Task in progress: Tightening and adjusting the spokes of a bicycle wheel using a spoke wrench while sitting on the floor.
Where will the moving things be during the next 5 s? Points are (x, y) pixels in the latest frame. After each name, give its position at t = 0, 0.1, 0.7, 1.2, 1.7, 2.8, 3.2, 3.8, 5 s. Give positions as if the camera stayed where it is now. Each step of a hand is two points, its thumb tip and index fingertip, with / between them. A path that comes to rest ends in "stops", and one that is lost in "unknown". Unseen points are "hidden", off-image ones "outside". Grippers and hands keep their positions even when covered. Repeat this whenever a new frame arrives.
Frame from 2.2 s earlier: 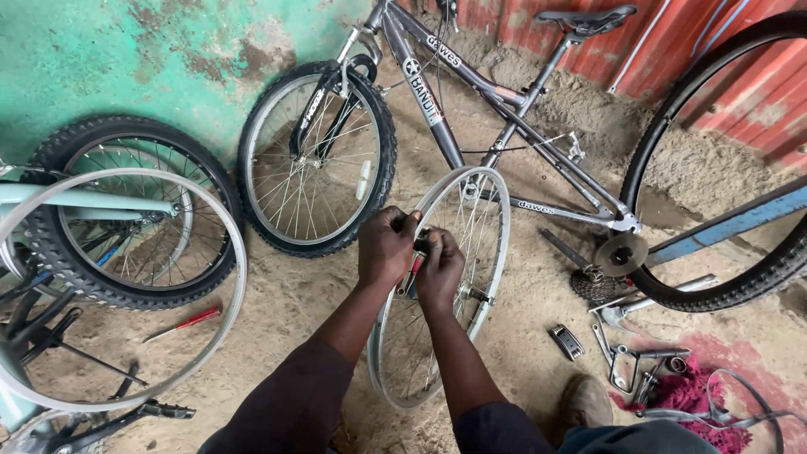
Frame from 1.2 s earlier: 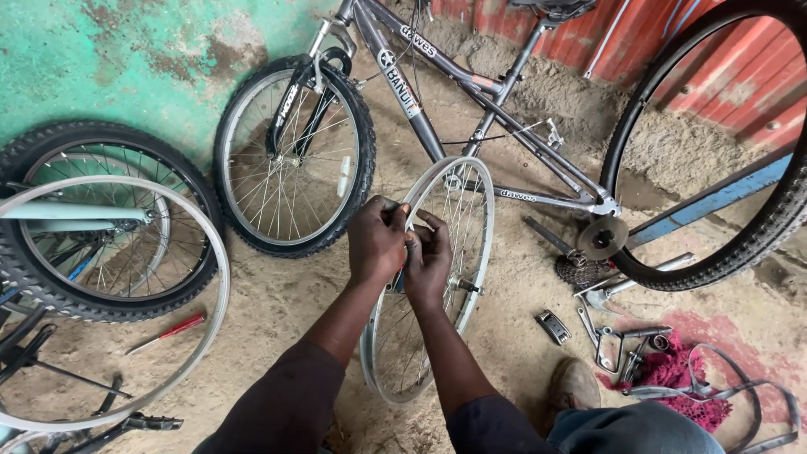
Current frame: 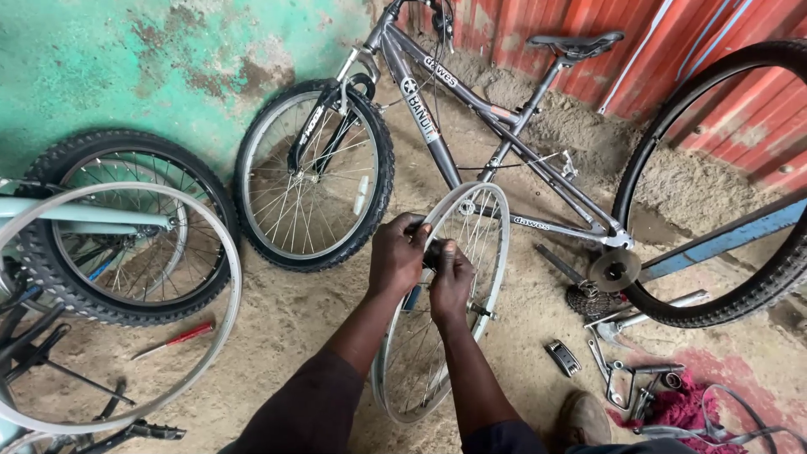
left hand: (424, 228)/(428, 224) (426, 225)/(428, 227) (422, 229)/(424, 231) (425, 231)/(422, 241) (420, 234)/(423, 223) (417, 236)/(420, 241) (425, 235)/(428, 240) stops
right hand: (452, 241)/(425, 251) (425, 252)/(435, 233) (435, 245)/(422, 243) (432, 249)/(434, 238) (424, 259)/(434, 244) (423, 261)/(439, 245) (424, 262)/(444, 247) (428, 263)/(444, 246) (420, 269)/(437, 246)

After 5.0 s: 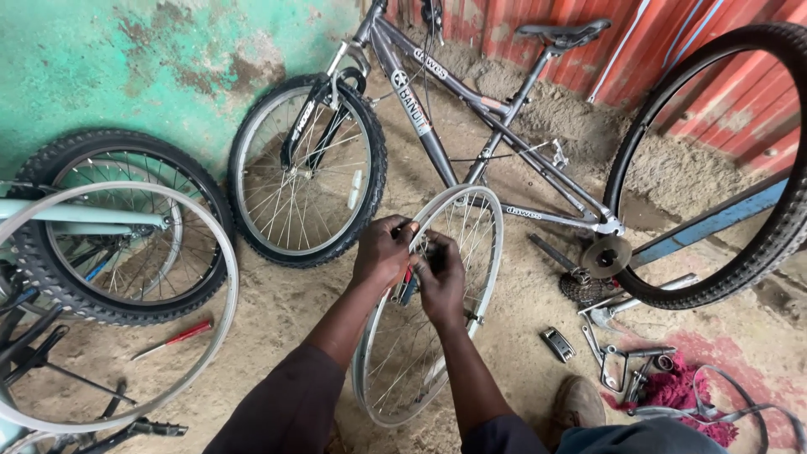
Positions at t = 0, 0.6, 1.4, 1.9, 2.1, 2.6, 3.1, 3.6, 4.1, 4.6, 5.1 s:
left hand: (414, 225)/(418, 229) (429, 233)/(434, 239) (417, 222)/(422, 228) (416, 228)/(420, 229) (418, 227)/(423, 228) (428, 229)/(430, 229) (424, 227)/(423, 229) (425, 232)/(423, 239) (420, 230)/(417, 233) stops
right hand: (409, 258)/(425, 235) (433, 238)/(428, 256) (430, 243)/(425, 250) (433, 233)/(434, 245) (440, 243)/(432, 250) (443, 236)/(423, 260) (442, 233)/(437, 247) (446, 241)/(444, 242) (444, 244)/(443, 240) (443, 247)/(438, 240) (411, 264)/(421, 235)

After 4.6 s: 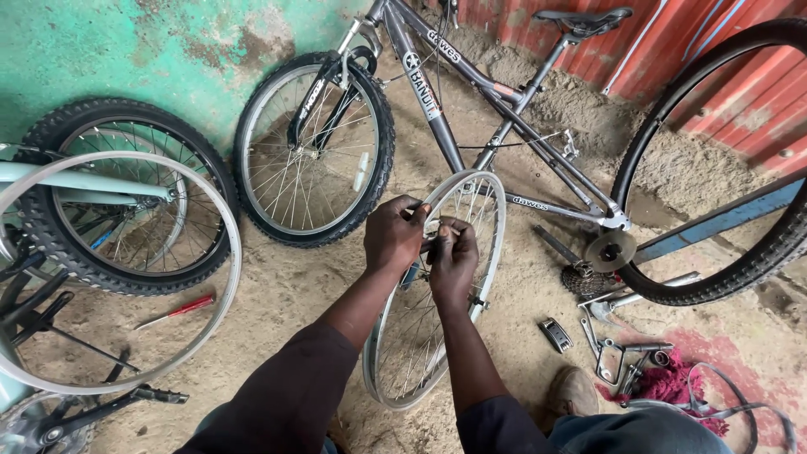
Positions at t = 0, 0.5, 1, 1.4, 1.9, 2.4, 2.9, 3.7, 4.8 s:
small round metal spoke wrench: (431, 242) (426, 233) (423, 228) (441, 227) (427, 227) (421, 233) (418, 222) (412, 222) (409, 221)
left hand: (424, 210)/(424, 211) (419, 209)/(420, 211) (413, 207)/(414, 209) (406, 210)/(410, 209) (409, 209)/(415, 213) (412, 206)/(416, 206) (408, 205)/(410, 205) stops
right hand: (446, 229)/(442, 221) (414, 244)/(425, 216) (410, 234)/(422, 214) (426, 237)/(439, 215) (416, 236)/(432, 210) (401, 238)/(420, 213) (416, 228)/(420, 208) (410, 225)/(413, 209) (413, 227)/(413, 211)

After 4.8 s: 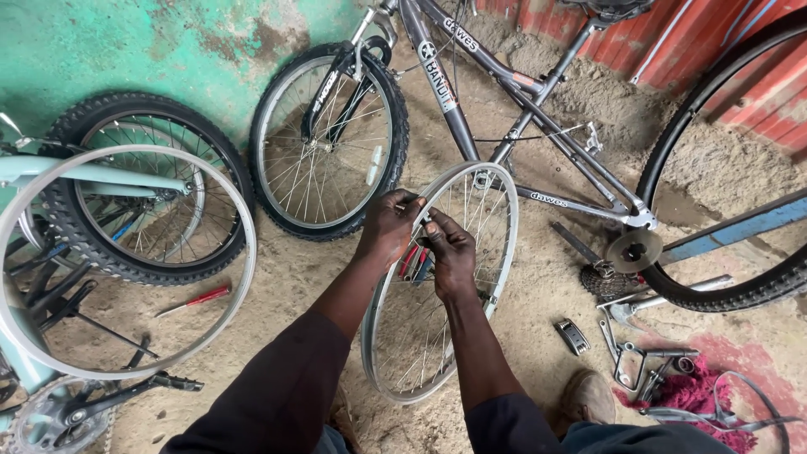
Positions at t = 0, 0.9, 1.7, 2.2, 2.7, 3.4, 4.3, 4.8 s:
silver spoked wheel without tire: (440, 282) (440, 283) (436, 284) (438, 290) (444, 299) (453, 299) (444, 298) (441, 301)
small round metal spoke wrench: (426, 222) (427, 228) (422, 230) (437, 246) (445, 253) (451, 249) (439, 243) (427, 252)
left hand: (425, 202)/(424, 206) (429, 204)/(428, 204) (416, 204)/(411, 207) (430, 219)/(422, 225) (442, 222)/(446, 228) (443, 223)/(443, 227) (421, 228)/(427, 225) (418, 224)/(419, 225)
right hand: (431, 228)/(431, 212) (420, 231)/(433, 211) (438, 219)/(418, 234) (438, 225)/(440, 229) (431, 253)/(433, 239) (457, 235)/(454, 235) (442, 231)/(441, 236) (422, 252)/(429, 236)

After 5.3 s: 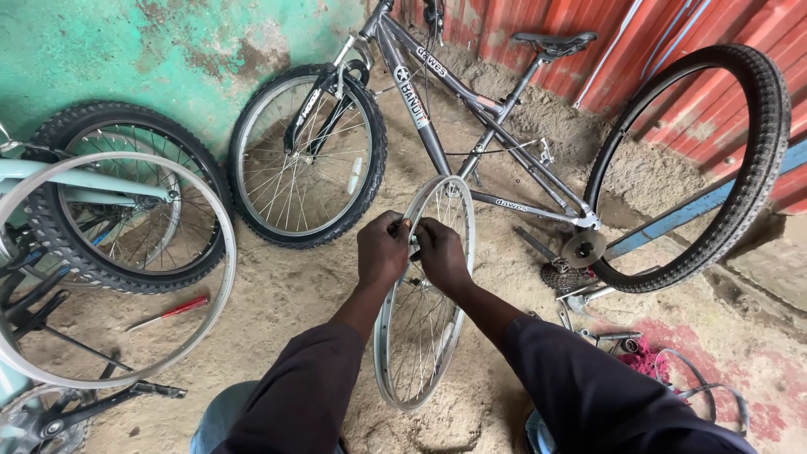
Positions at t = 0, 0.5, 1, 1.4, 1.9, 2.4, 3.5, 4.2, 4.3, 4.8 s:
left hand: (402, 221)/(407, 224) (397, 224)/(399, 206) (398, 222)/(397, 224) (397, 223)/(397, 226) (395, 222)/(395, 225) (394, 226)/(398, 233) (410, 223)/(407, 224) (408, 222)/(409, 233) (403, 221)/(405, 232) (414, 226)/(412, 229)
right hand: (421, 229)/(413, 228) (404, 249)/(410, 227) (402, 243)/(416, 229) (401, 238)/(411, 225) (406, 237)/(413, 223) (405, 247)/(413, 227) (425, 226)/(413, 246) (410, 247)/(414, 237) (407, 247)/(413, 244) (426, 225)/(427, 237)

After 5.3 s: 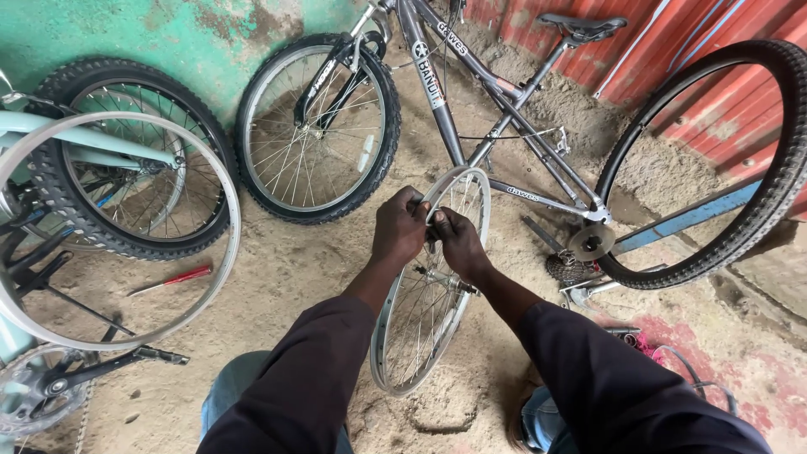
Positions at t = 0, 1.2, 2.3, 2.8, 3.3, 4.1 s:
silver spoked wheel without tire: (430, 280) (432, 280) (434, 281) (432, 279) (430, 294) (439, 302)
small round metal spoke wrench: (432, 226) (436, 224) (440, 225) (438, 219) (437, 245) (442, 251)
left hand: (424, 203)/(424, 208) (428, 204)/(426, 207) (432, 208)/(432, 209) (431, 206)/(431, 206) (426, 227)/(425, 227) (427, 231)/(429, 231)
right hand: (437, 209)/(424, 226) (439, 207)/(442, 209) (446, 209)/(451, 211) (427, 231)/(437, 209) (439, 231)/(445, 230) (444, 239)/(450, 236)

